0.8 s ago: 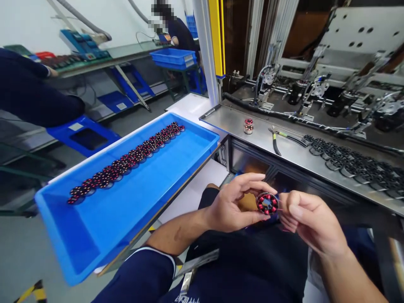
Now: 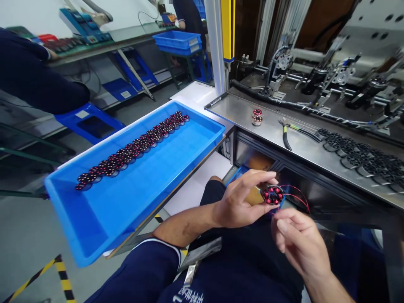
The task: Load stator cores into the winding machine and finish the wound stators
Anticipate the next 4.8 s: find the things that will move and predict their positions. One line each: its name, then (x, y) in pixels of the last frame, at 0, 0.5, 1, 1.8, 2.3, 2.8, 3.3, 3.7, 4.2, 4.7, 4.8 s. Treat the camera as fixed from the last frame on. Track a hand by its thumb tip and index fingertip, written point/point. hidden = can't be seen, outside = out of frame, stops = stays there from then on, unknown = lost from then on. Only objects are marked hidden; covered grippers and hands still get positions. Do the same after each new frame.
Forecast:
red-wire wound stator: (273, 196) (279, 207) (280, 200) (276, 199) (274, 204) (276, 209) (271, 202) (273, 207) stops
left hand: (278, 209)/(276, 174) (278, 227)/(289, 184) (285, 221)/(287, 187) (285, 219)/(285, 191) (280, 213)/(287, 192) (281, 218)/(291, 199) (281, 223)/(285, 195) (284, 228)/(288, 199) (286, 228)/(295, 204) (279, 230)/(289, 205) (280, 227)/(290, 204)
right hand: (279, 223)/(276, 220) (301, 209)/(299, 228) (287, 221)/(289, 235) (291, 210)/(290, 215) (291, 202)/(286, 207) (292, 208)/(292, 213) (287, 217)/(289, 213) (291, 224)/(290, 223) (299, 221)/(297, 229) (291, 224)/(295, 224) (290, 226)/(293, 228)

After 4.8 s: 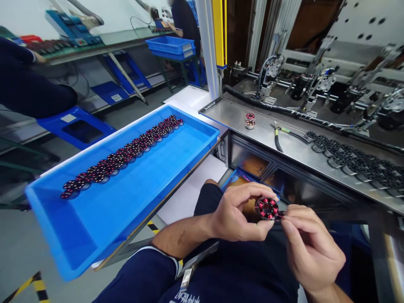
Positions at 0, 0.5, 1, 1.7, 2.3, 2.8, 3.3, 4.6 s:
red-wire wound stator: (268, 209) (272, 215) (279, 218) (278, 214) (277, 219) (281, 216) (281, 219) (281, 212)
left hand: (272, 224)/(279, 201) (280, 238)/(282, 208) (288, 246)/(289, 211) (276, 232)/(282, 208) (264, 224)/(268, 204) (285, 248)/(282, 212) (286, 243)/(288, 208) (281, 223)/(283, 204)
right hand: (281, 223)/(283, 224) (280, 232)/(289, 213) (286, 229)/(288, 237) (291, 221)/(290, 222) (293, 223)/(292, 224) (294, 218)/(291, 225) (287, 210)/(283, 220) (294, 223)/(293, 219)

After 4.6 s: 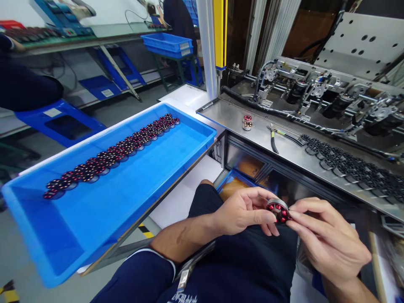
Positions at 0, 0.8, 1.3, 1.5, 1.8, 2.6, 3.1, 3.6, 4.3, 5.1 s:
red-wire wound stator: (278, 211) (269, 205) (272, 197) (275, 216) (279, 207) (275, 192) (281, 201) (278, 204) (279, 212) (262, 214)
left hand: (279, 222)/(279, 203) (265, 227)/(272, 195) (268, 211)/(273, 195) (263, 186)/(283, 193) (277, 208)/(293, 215) (275, 210)/(265, 191) (277, 226)/(272, 180) (284, 228)/(284, 196) (277, 224)/(299, 205) (264, 225)/(276, 211)

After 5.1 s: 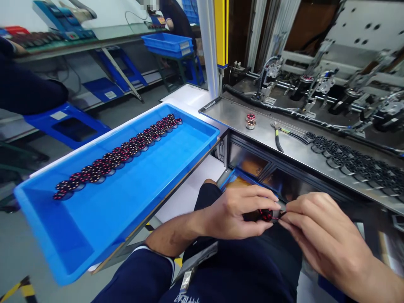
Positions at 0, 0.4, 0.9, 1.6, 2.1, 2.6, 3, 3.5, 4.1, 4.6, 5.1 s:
green-handled cutting pliers: (281, 133) (281, 133) (279, 133) (284, 221) (278, 219) (280, 221) (278, 223) (280, 220) (281, 221) (291, 228) (286, 233)
red-wire wound stator: (270, 215) (246, 186) (235, 179) (256, 179) (260, 187) (260, 187) (261, 192) (261, 194) (264, 198) (266, 203) (265, 198)
left hand: (272, 226)/(285, 212) (252, 202)/(253, 180) (239, 178)/(241, 172) (263, 192)/(259, 173) (269, 199)/(266, 179) (268, 199)/(266, 181) (265, 198)/(267, 190) (266, 201)/(268, 193) (267, 208)/(271, 198) (266, 214)/(275, 196) (262, 204)/(269, 196)
right hand: (285, 227)/(280, 227) (281, 142)/(291, 129) (275, 140)/(281, 136) (275, 237)/(279, 211) (273, 235)/(273, 209) (277, 235)/(275, 211) (276, 236)/(273, 210) (277, 234)/(275, 210) (278, 233)/(277, 209) (291, 246)/(286, 216) (290, 266)/(279, 226)

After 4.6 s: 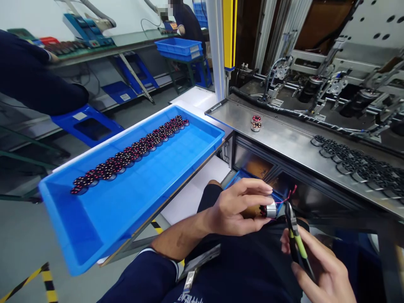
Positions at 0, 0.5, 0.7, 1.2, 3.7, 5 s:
green-handled cutting pliers: (295, 237) (290, 241) (290, 240) (288, 239) hidden (287, 135)
copper-wire wound stator: (256, 126) (256, 126) (256, 126) (256, 126) (256, 126) (260, 178)
left hand: (269, 221)/(278, 203) (264, 210)/(271, 202) (263, 211)/(269, 205) (258, 209)/(266, 200) (144, 151)/(141, 140) (258, 188)/(254, 160)
right hand: (295, 256)/(290, 224) (293, 278)/(282, 234) (293, 276)/(283, 232) (285, 267)/(277, 230) unknown

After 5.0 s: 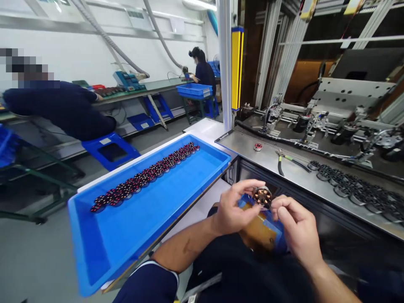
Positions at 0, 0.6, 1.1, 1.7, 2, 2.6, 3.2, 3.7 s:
copper-wire wound stator: (262, 197) (274, 222) (271, 212) (271, 213) (269, 213) (266, 209) (274, 214) (277, 226)
left hand: (261, 205)/(256, 181) (278, 247)/(266, 200) (276, 221)/(264, 202) (273, 220)/(264, 206) (272, 220)/(263, 210) (273, 221)/(256, 193) (274, 231)/(268, 197) (282, 253)/(282, 214)
right hand: (278, 204)/(274, 210) (299, 235)/(304, 255) (277, 236)/(280, 226) (276, 223)/(277, 237) (278, 225)/(276, 229) (275, 236)/(279, 249) (300, 236)/(292, 240) (288, 233)/(291, 249)

